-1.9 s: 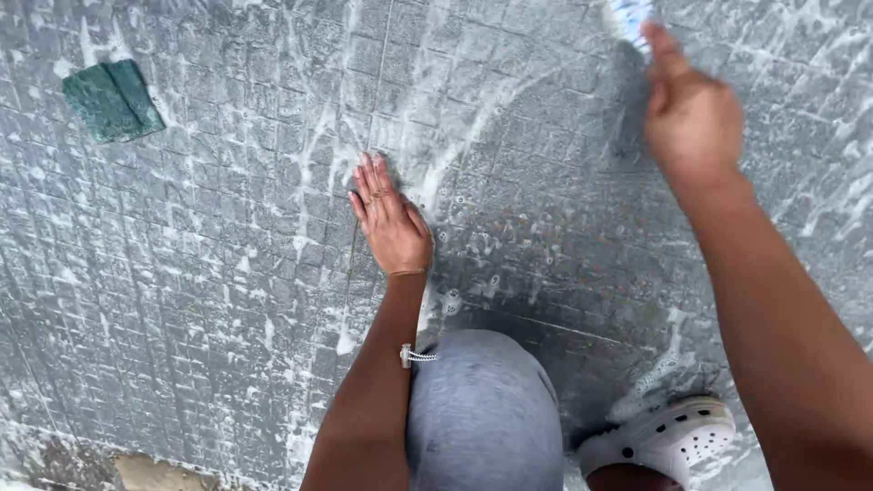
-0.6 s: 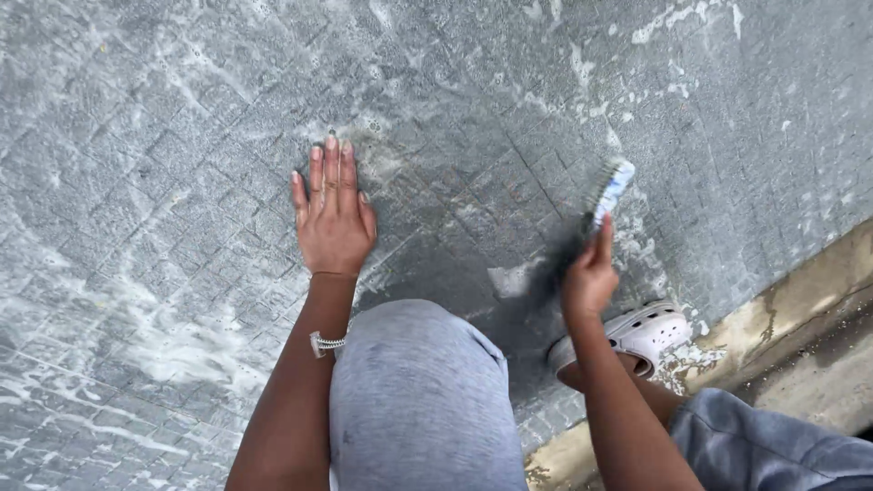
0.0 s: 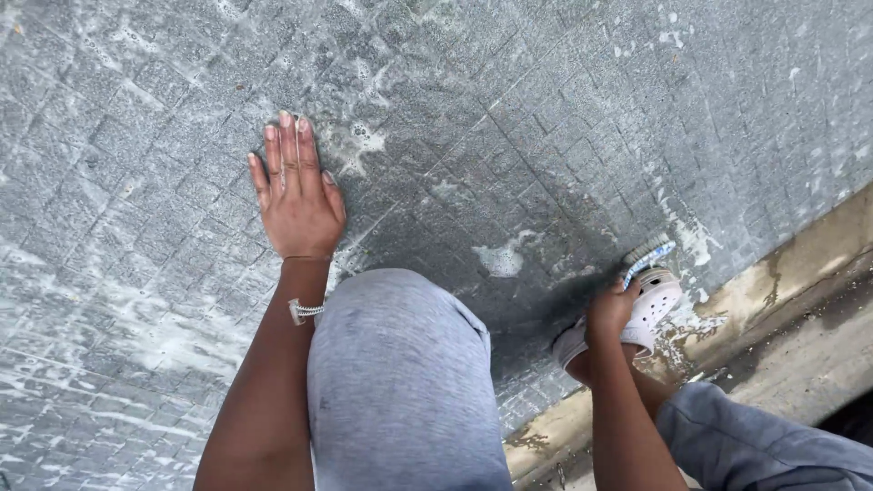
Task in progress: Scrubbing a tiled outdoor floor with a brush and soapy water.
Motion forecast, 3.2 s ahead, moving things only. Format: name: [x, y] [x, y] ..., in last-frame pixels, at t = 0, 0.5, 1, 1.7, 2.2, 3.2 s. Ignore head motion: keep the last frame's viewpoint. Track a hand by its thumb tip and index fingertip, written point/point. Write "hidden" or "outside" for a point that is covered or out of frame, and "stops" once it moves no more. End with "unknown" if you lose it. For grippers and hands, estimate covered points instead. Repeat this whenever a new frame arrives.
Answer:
blue and white scrub brush: [641, 265] [623, 291] [633, 315] [555, 235] [651, 270] [790, 203]
left hand: [320, 175]/[301, 122] [316, 168]/[295, 112] [330, 169]/[298, 122] [536, 155]/[546, 105] [528, 153]/[541, 103] [524, 149]/[538, 94]
right hand: [621, 279]/[641, 277] [579, 302]/[600, 278] [597, 311]/[624, 301] [550, 270]/[546, 254] [653, 266]/[666, 257] [752, 167]/[777, 150]

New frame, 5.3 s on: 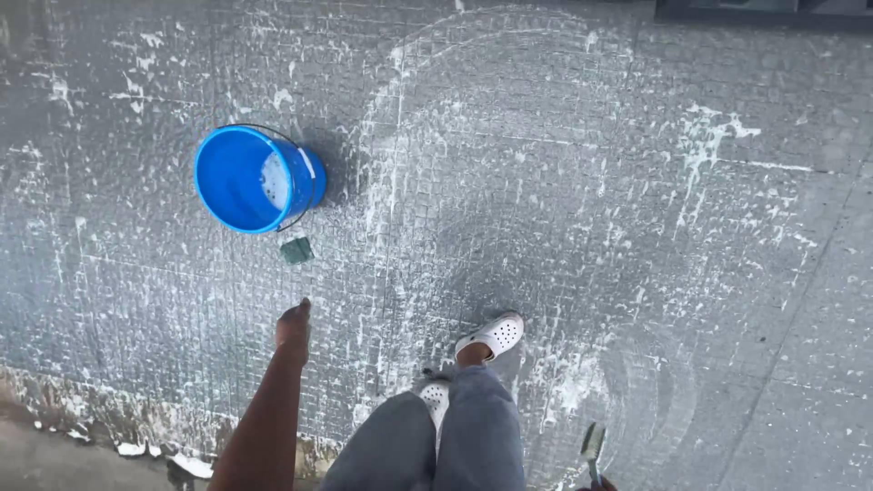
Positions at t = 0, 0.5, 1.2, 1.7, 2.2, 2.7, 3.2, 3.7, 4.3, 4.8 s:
blue and white scrub brush: hidden hidden [480, 328] [605, 415] hidden hidden hidden outside outside outside
blue plastic bucket: [259, 179] [259, 179] [309, 182] [566, 375] outside outside outside outside outside outside
green scouring pad: [296, 250] [296, 250] [328, 191] [586, 358] outside outside outside outside hidden hidden
left hand: [312, 292]/[312, 300] [296, 234]/[312, 244] [294, 215]/[273, 218] [530, 343]/[564, 308] outside outside outside outside outside outside

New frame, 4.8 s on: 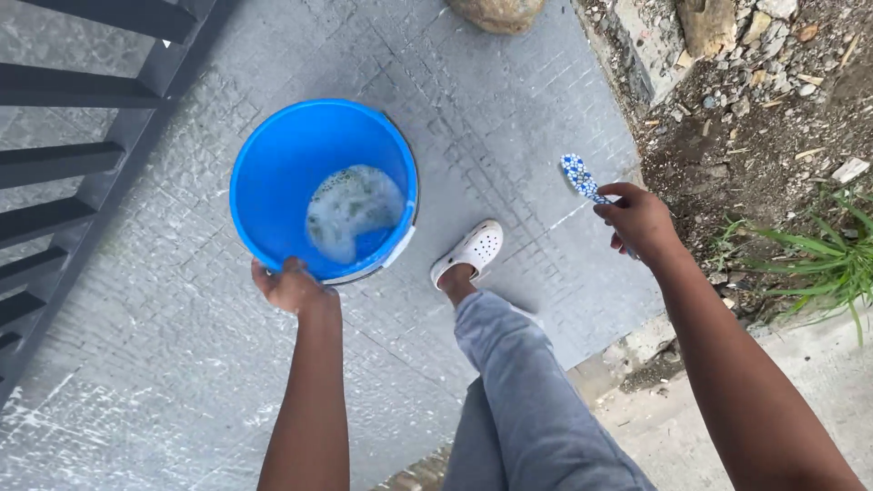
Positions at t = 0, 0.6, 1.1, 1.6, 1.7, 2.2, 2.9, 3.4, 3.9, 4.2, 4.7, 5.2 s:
blue and white scrub brush: [591, 194] [550, 218] [514, 258] [484, 184] [477, 173] [531, 94] [326, 182] [296, 177] [550, 83] [483, 155] [528, 126] [571, 44]
blue plastic bucket: [325, 191] [402, 227] [468, 314] [402, 205] [388, 200] [268, 285] [310, 284] stops
green scouring pad: hidden hidden hidden [382, 227] [379, 218] [292, 259] hidden hidden hidden hidden hidden hidden
left hand: [302, 258]/[258, 254] [361, 247]/[329, 240] [429, 324]/[405, 313] [382, 271]/[364, 257] [372, 273]/[367, 265] [291, 346]/[278, 337] [315, 291]/[292, 307] [345, 246]/[322, 246] [346, 245]/[325, 244] [344, 249]/[323, 247] stops
right hand: [597, 201]/[598, 185] [560, 239]/[559, 220] [517, 275]/[515, 254] [477, 196]/[469, 173] [474, 192]/[471, 161] [526, 108]/[523, 114] [353, 195]/[334, 177] [331, 185]/[305, 171] [548, 105]/[553, 93] [504, 174]/[492, 156] [542, 146]/[535, 127] [575, 64]/[575, 49]

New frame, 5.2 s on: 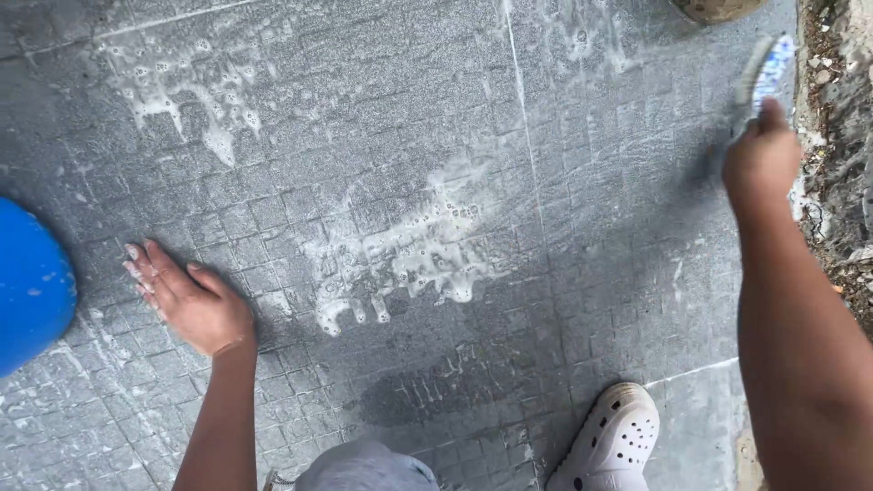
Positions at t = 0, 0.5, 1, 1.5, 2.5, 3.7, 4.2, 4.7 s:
blue and white scrub brush: [764, 87] [738, 241] [700, 278] [690, 301] [771, 304] [434, 424] [461, 413] [579, 385]
left hand: [194, 266]/[147, 242] [189, 261]/[147, 238] [186, 260]/[143, 235] [316, 323]/[288, 289] [321, 325]/[289, 291] [319, 322]/[286, 285] [313, 326]/[287, 293] [318, 331]/[296, 295]
right hand: [759, 120]/[760, 102] [727, 266]/[727, 246] [689, 305]/[706, 284] [681, 330]/[694, 309] [741, 323]/[742, 308] [472, 463]/[449, 431] [483, 448]/[472, 416] [575, 420]/[584, 391]

